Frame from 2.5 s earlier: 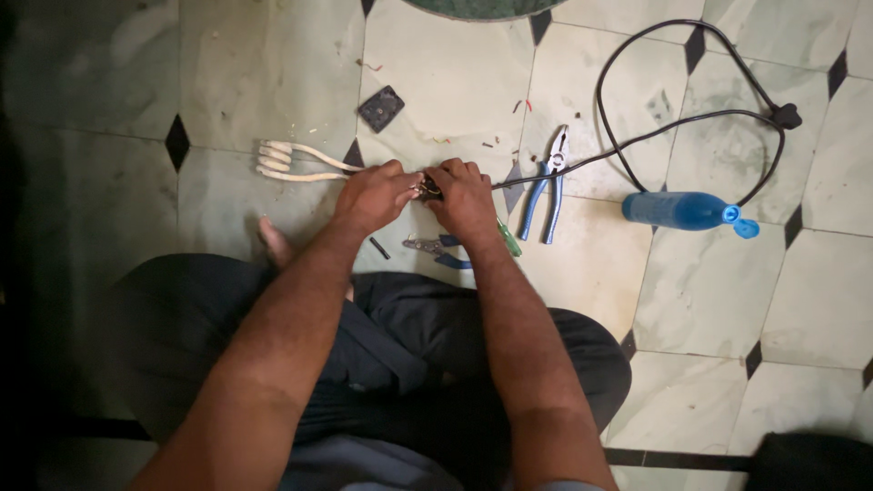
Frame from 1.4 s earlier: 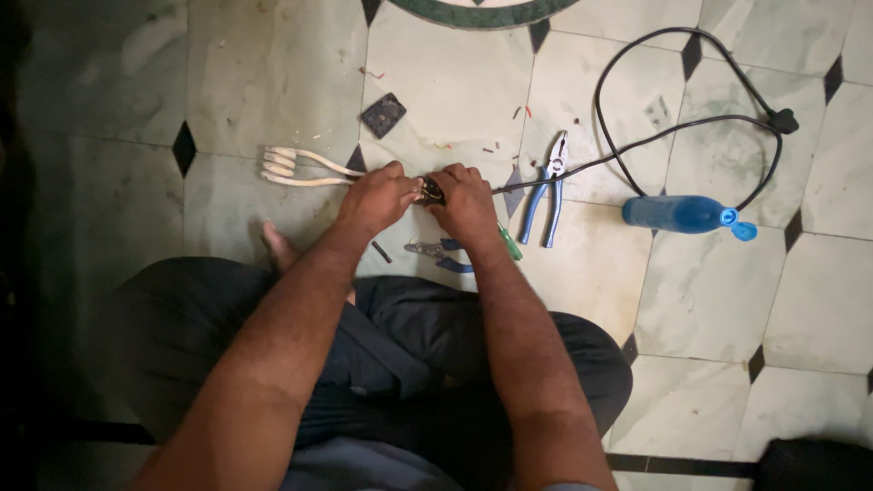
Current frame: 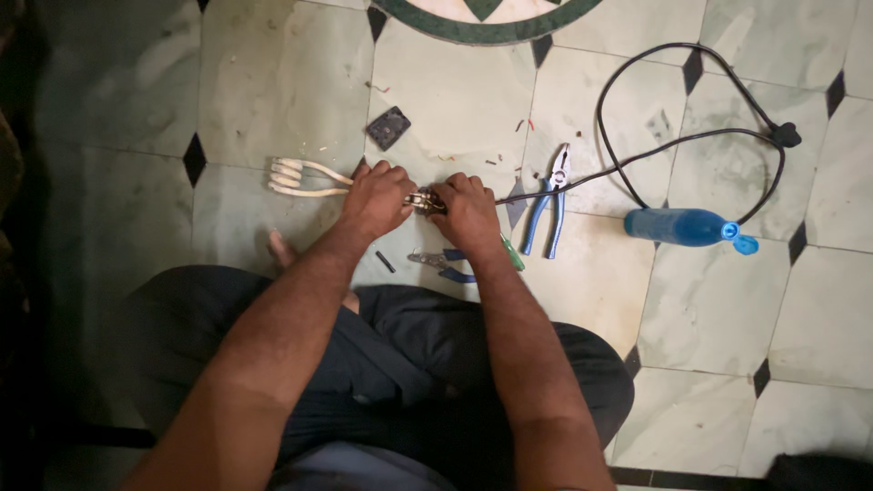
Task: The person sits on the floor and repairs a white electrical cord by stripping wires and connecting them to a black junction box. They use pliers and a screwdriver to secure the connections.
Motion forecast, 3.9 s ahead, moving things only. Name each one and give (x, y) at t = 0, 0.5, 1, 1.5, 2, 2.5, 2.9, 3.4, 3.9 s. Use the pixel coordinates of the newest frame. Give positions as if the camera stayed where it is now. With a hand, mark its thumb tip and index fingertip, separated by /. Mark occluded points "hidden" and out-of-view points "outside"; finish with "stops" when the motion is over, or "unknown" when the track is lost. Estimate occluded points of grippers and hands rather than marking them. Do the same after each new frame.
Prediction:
green-handled screwdriver: (511, 254) (511, 254) (497, 228) (483, 239) hidden hidden hidden hidden hidden
right hand: (433, 221)/(433, 187) (433, 222)/(434, 187) (508, 233)/(521, 229) (488, 230)/(491, 222) (422, 218)/(429, 194) (429, 215)/(431, 187) (426, 204)/(430, 185) stops

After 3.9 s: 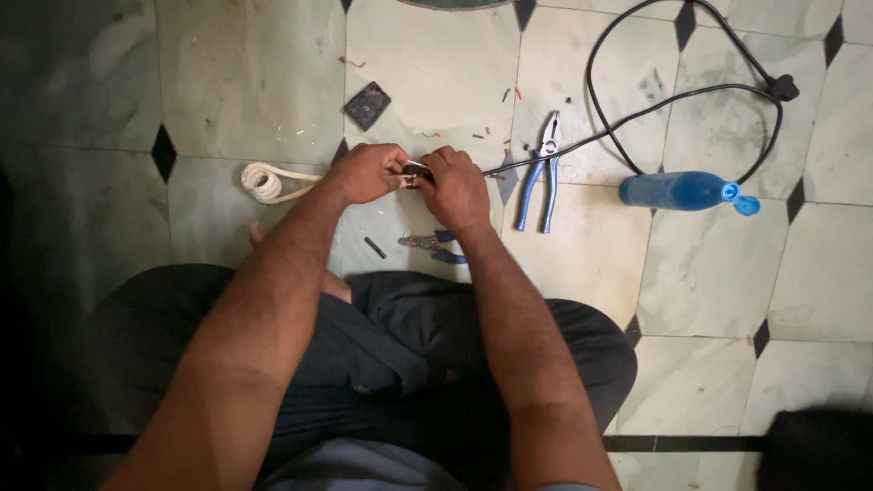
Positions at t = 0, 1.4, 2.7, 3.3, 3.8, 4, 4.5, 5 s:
right hand: (417, 181)/(424, 164) (415, 214)/(419, 200) (413, 210)/(417, 192) (418, 202)/(419, 194) (414, 198)/(407, 197) (417, 206)/(401, 203) (416, 205)/(425, 208) (426, 203)/(427, 201)

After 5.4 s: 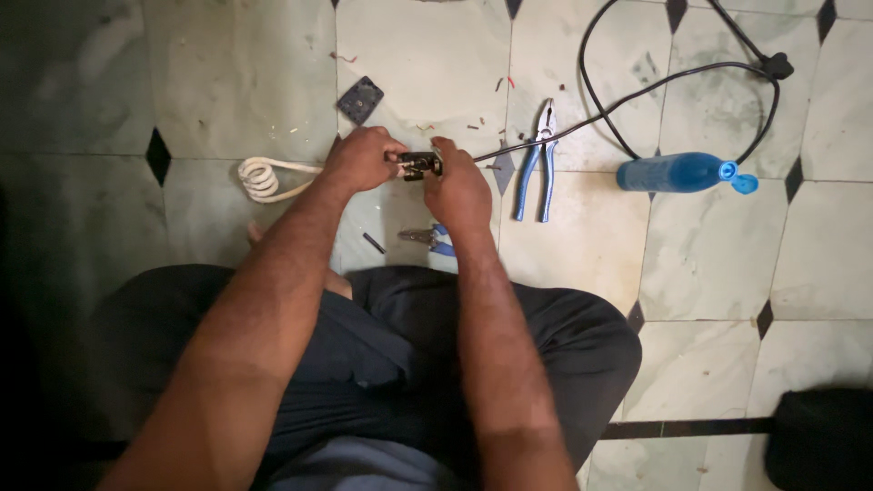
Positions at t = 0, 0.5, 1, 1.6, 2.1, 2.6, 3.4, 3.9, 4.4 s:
white coil immersion heater with black junction box and cord: (413, 165) (412, 172) (416, 170) (413, 169) (410, 171) (407, 171) (405, 170) (312, 160) (312, 159)
green-handled screwdriver: (438, 155) (451, 150) (462, 144) (437, 156) (417, 165) (407, 161) hidden hidden hidden
left hand: (399, 173)/(404, 153) (398, 181)/(402, 155) (402, 181)/(405, 160) (401, 178)/(406, 165) (404, 180)/(404, 168) (405, 181)/(403, 173) (407, 176)/(410, 165) (404, 170)/(400, 166) (404, 180)/(403, 175)
right hand: (429, 175)/(437, 144) (425, 191)/(424, 157) (467, 160)/(470, 143) (428, 150)/(435, 147) (416, 160)/(426, 160) (407, 162)/(418, 161) (406, 159)/(420, 156) (401, 169)/(395, 157) (401, 163)/(420, 163)

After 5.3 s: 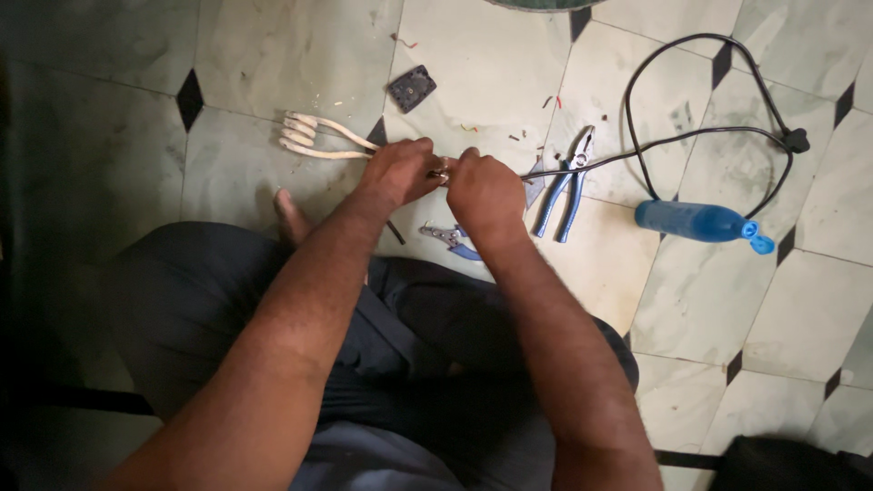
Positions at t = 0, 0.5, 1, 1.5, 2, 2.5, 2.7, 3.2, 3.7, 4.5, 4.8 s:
white coil immersion heater with black junction box and cord: (348, 142) (349, 140) (347, 143) (346, 142) (347, 144) (347, 144) (347, 143) (345, 144) (347, 142) (449, 175) (449, 174)
right hand: (452, 165)/(467, 167) (458, 175)/(457, 166) (448, 169)/(456, 160) (453, 167)/(465, 166) (453, 176)/(453, 160) (453, 175)/(457, 168) (446, 166)/(460, 160) (448, 171)/(458, 171) (441, 170)/(448, 174) (498, 148)/(497, 146) (501, 143)/(500, 144)

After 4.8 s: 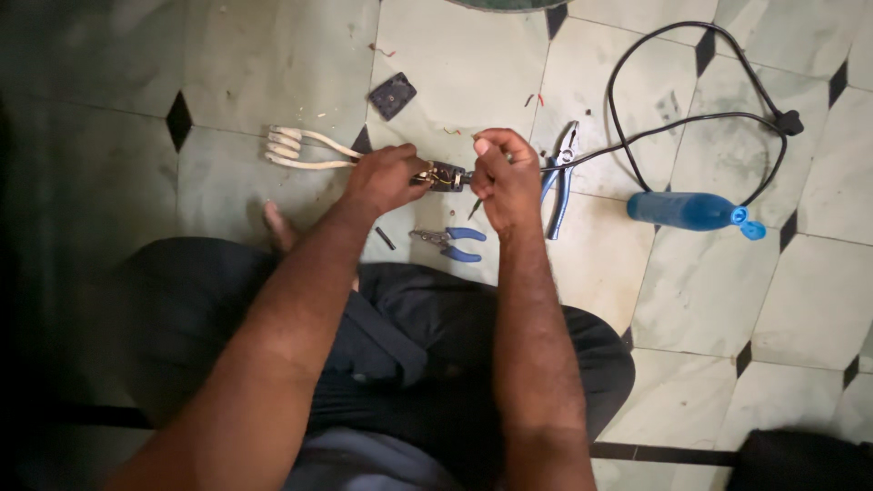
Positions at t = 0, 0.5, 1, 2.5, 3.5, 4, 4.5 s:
left hand: (425, 187)/(427, 170) (424, 188)/(427, 169) (426, 188)/(428, 168) (422, 182)/(424, 161) (410, 132)/(404, 151) (405, 162)/(405, 156) (443, 163)/(451, 143)
right hand: (481, 142)/(481, 142) (547, 162)/(546, 163) (518, 162)/(522, 158) (522, 154)/(526, 149) (455, 169)/(457, 179) (458, 169)/(458, 177) (457, 154)/(455, 160)

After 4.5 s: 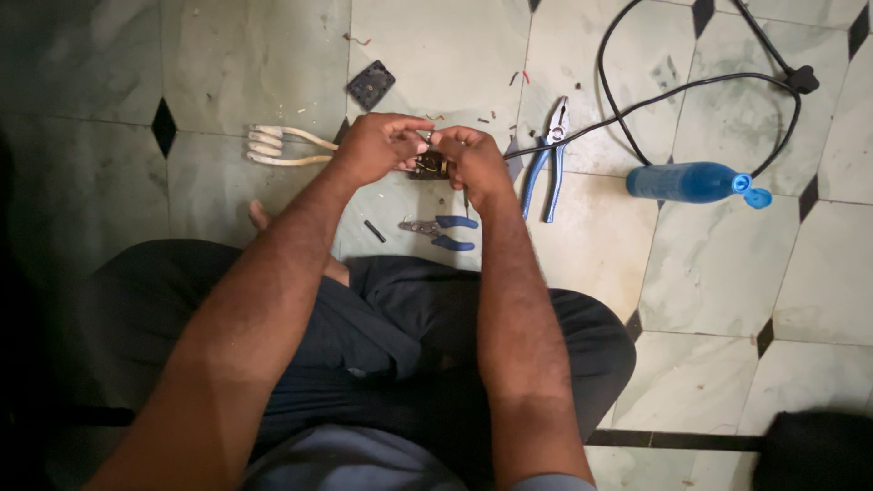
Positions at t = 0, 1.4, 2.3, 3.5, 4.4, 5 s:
green-handled screwdriver: (467, 200) hidden hidden (546, 194) (556, 184) (542, 179)
small dark screw: (431, 134) (413, 112) (420, 124) (408, 122) stops
left hand: (423, 147)/(432, 127) (407, 109)/(407, 111) (416, 120)/(412, 125) (405, 116)/(404, 109) stops
right hand: (437, 137)/(436, 143) (576, 133)/(576, 139) (551, 138)/(552, 133) (575, 127)/(573, 129) (604, 135)/(610, 126) (560, 123)/(560, 116)

